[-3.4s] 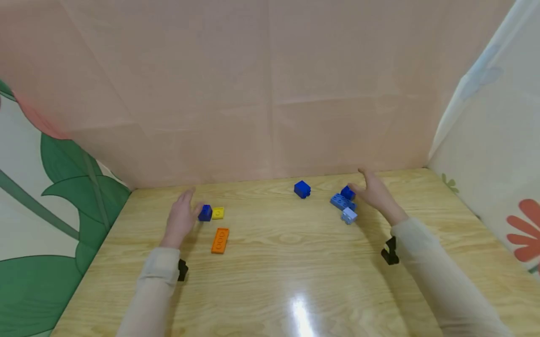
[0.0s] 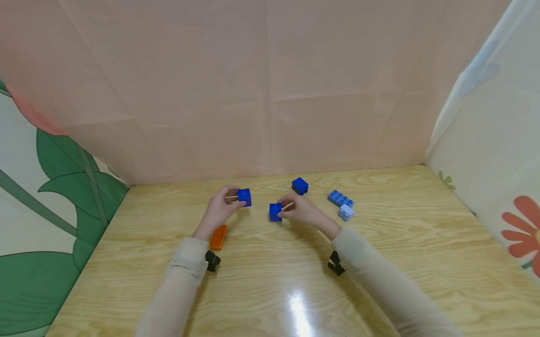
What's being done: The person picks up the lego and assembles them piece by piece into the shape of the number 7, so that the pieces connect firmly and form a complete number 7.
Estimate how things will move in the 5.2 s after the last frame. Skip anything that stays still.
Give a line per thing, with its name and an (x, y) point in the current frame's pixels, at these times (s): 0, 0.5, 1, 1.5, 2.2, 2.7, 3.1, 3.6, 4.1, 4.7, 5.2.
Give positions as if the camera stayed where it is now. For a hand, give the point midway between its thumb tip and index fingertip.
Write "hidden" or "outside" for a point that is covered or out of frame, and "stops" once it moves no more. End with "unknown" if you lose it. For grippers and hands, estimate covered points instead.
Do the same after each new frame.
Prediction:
dark blue square brick: (245, 198) (254, 200) (261, 200) (270, 200) (272, 203) stops
left hand: (253, 196) (262, 197) (269, 197) (278, 198) (280, 199) stops
right hand: (288, 210) (286, 213) (283, 203) (283, 198) (285, 200) stops

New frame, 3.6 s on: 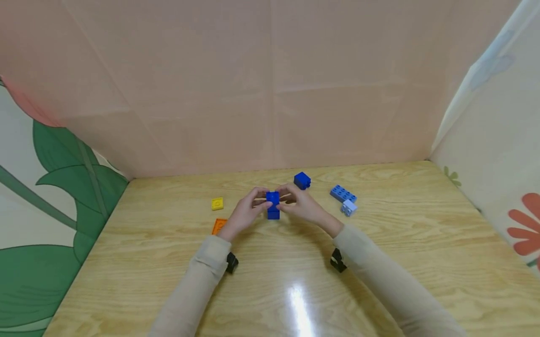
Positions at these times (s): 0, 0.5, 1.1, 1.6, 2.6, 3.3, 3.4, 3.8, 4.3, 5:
dark blue square brick: (302, 181) (302, 181) (302, 181) (302, 181) (302, 181) (302, 174) (302, 173) (301, 176) (292, 180) (282, 186)
left hand: (280, 196) (281, 197) (283, 196) (283, 197) (283, 197) (285, 196) (285, 196) (286, 196) (287, 195) (283, 180)
right hand: (285, 199) (286, 200) (287, 200) (288, 200) (315, 179) (317, 175) (316, 173) (315, 172) (303, 178) (291, 184)

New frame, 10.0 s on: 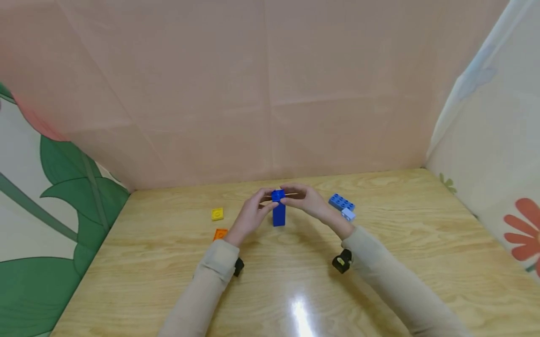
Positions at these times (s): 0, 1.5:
right hand: (292, 193) (356, 189)

